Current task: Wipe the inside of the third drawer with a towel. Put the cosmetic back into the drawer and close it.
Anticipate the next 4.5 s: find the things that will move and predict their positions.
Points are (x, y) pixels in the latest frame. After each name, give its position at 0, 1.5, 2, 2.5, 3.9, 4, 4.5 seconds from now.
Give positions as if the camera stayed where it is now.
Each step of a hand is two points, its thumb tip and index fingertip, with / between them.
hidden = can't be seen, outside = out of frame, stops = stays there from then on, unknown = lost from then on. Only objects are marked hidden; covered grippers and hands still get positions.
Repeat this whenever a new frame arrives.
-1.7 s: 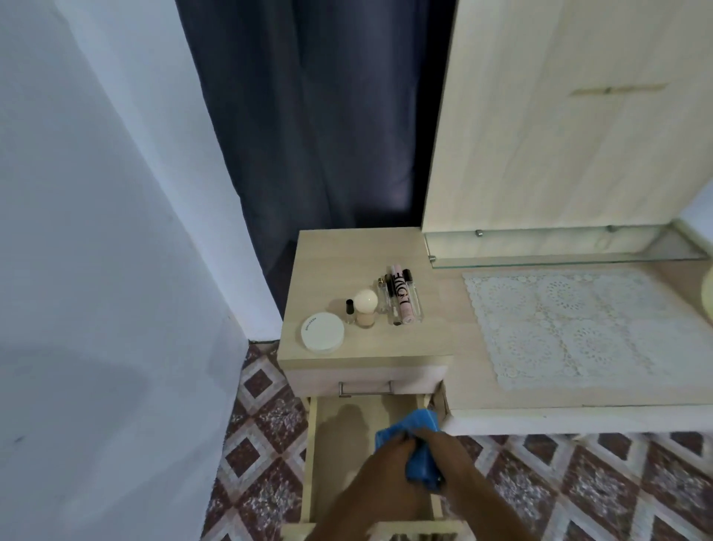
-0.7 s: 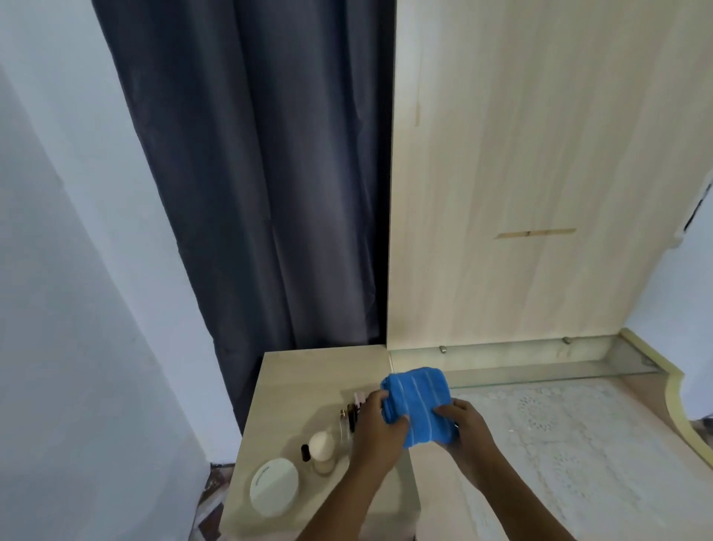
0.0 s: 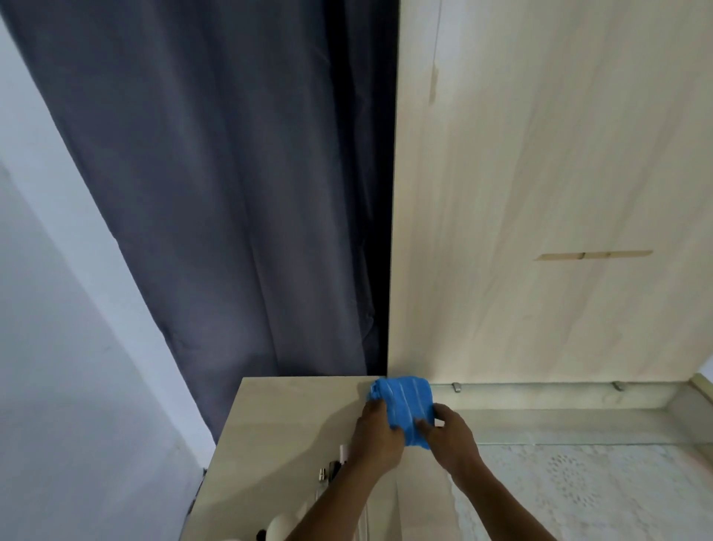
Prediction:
pink tube with LOVE lettering: hidden (343, 525) outside outside outside outside outside
slim clear bottle with short black cap: hidden (357, 534) outside outside outside outside outside
left hand: (398, 421)/(386, 396) outside outside outside outside outside outside
right hand: (418, 416)/(425, 409) outside outside outside outside outside outside

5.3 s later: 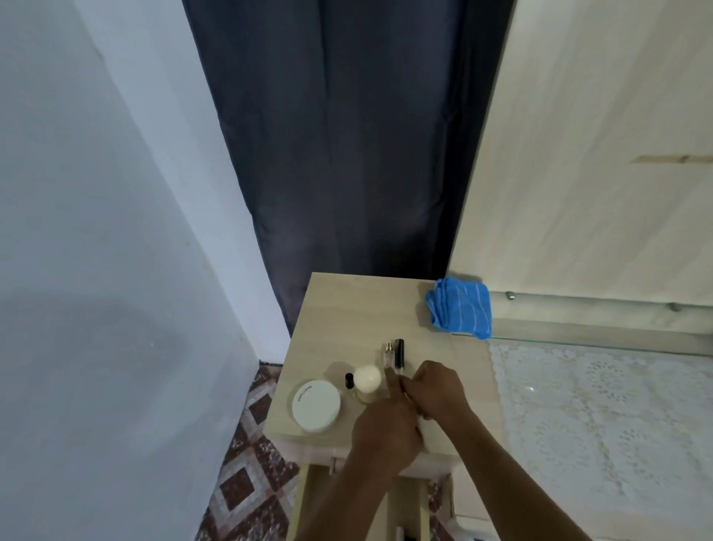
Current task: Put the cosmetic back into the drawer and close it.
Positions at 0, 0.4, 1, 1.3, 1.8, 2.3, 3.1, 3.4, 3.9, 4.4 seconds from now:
slim clear bottle with long black cap: (400, 364) (411, 367) (408, 417) (399, 462) outside outside outside stops
clear perfume bottle with gold top: (388, 359) (391, 367) (398, 415) (387, 476) outside outside outside outside stops
left hand: (408, 412)/(385, 357) (408, 409)/(391, 364) (398, 443)/(399, 421) (385, 495)/(382, 463) outside outside outside outside/(352, 535) (344, 438)/(349, 438) (343, 385)/(345, 359)
right hand: (394, 373)/(413, 392) (405, 376)/(420, 382) (407, 435)/(422, 449) (395, 490)/(410, 505) outside outside outside outside (385, 417)/(386, 401) (361, 396)/(364, 371)

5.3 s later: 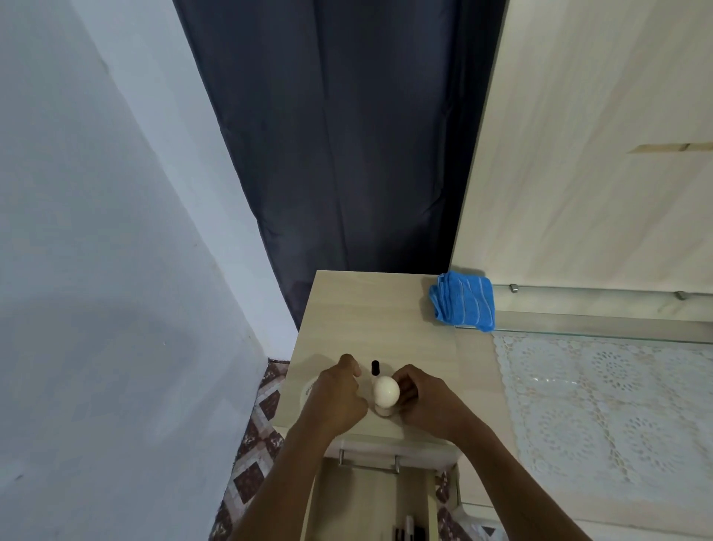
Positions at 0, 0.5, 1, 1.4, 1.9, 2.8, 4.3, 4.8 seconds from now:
bottle with round cream cap: (385, 395) (366, 402) (371, 424) (369, 522) outside outside outside outside
tiny vial with black cap: (375, 370) (375, 370) (387, 387) (403, 512) outside outside outside outside
round white cosmetic jar: (312, 392) (312, 392) (312, 392) (312, 392) (312, 392) (312, 392) (292, 456) outside
left hand: (357, 398)/(359, 369) (372, 412)/(359, 388) (378, 432)/(366, 411) outside/(366, 494) outside/(347, 525) outside/(364, 532) (302, 439)/(299, 418) (329, 539)/(334, 514)
right hand: (405, 406)/(393, 387) (394, 398)/(391, 384) (379, 395)/(381, 392) (390, 520)/(406, 493) outside outside (326, 436)/(341, 418) outside/(350, 523)

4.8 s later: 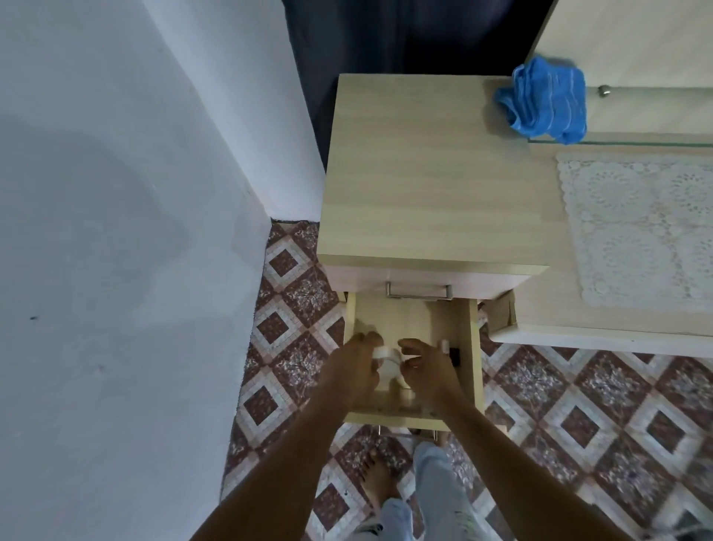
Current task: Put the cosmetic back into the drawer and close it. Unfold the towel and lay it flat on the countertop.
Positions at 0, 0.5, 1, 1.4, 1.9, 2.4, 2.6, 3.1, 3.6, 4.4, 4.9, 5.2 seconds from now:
light wooden drawer: (410, 363) (410, 363) (410, 363) (411, 358) (413, 340) (413, 314) (415, 306) (420, 307) (439, 309) stops
round white cosmetic jar: (387, 360) (398, 368) (408, 377) (418, 380) (418, 380) (418, 380) (418, 380) hidden hidden hidden hidden hidden
left hand: (378, 359)/(381, 340) (387, 369)/(381, 365) (386, 391)/(382, 378) (395, 429)/(395, 407) (379, 380)/(379, 364) (381, 341)/(370, 346) (384, 333)/(374, 335) (398, 320)/(389, 297) (452, 340)/(439, 325) (560, 183)/(545, 130) (539, 144)/(554, 87) (543, 136)/(549, 104)
right hand: (404, 365)/(395, 346) (407, 389)/(402, 386) (424, 394)/(413, 388) (434, 426)/(426, 409) (449, 383)/(435, 373) (447, 337)/(452, 341) (445, 328)/(451, 331) (453, 320)/(450, 302) (479, 321)/(476, 327) (614, 158)/(601, 163) (578, 101)/(568, 117) (574, 112)/(567, 123)

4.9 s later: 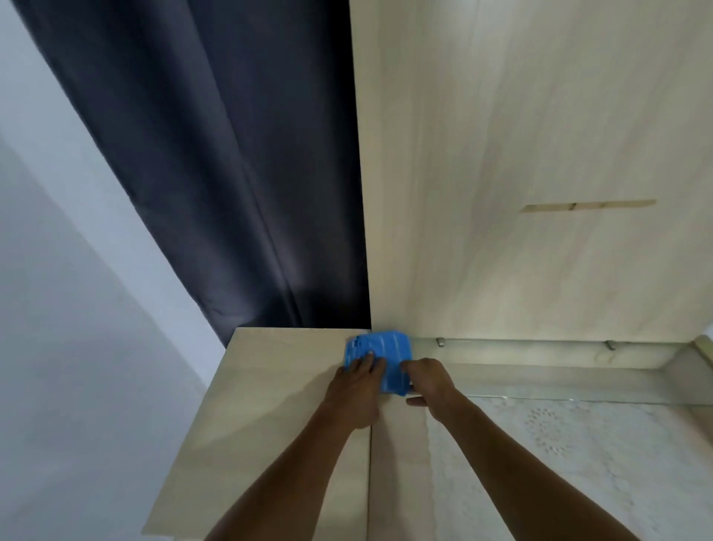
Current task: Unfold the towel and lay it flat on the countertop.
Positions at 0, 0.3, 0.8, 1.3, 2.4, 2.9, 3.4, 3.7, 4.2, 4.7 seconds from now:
blue striped towel: (381, 357) (379, 366) (395, 444) (464, 508) (547, 494) (543, 504) (545, 445) (555, 469) (556, 500) (555, 502)
left hand: (374, 399)/(382, 351) (374, 394)/(380, 363) (388, 433)/(395, 437) (426, 503)/(425, 517) (507, 480)/(499, 434) (509, 505)/(501, 454) (513, 454)/(513, 434) (525, 528)/(515, 513) (518, 515)/(527, 476) (504, 445)/(494, 436)
right hand: (401, 363)/(402, 371) (396, 374)/(398, 378) (387, 436)/(402, 415) (489, 507)/(473, 484) (565, 486)/(561, 434) (562, 510)/(546, 452) (583, 460)/(577, 449) (596, 526)/(603, 516) (591, 524)/(558, 473) (590, 439)/(589, 438)

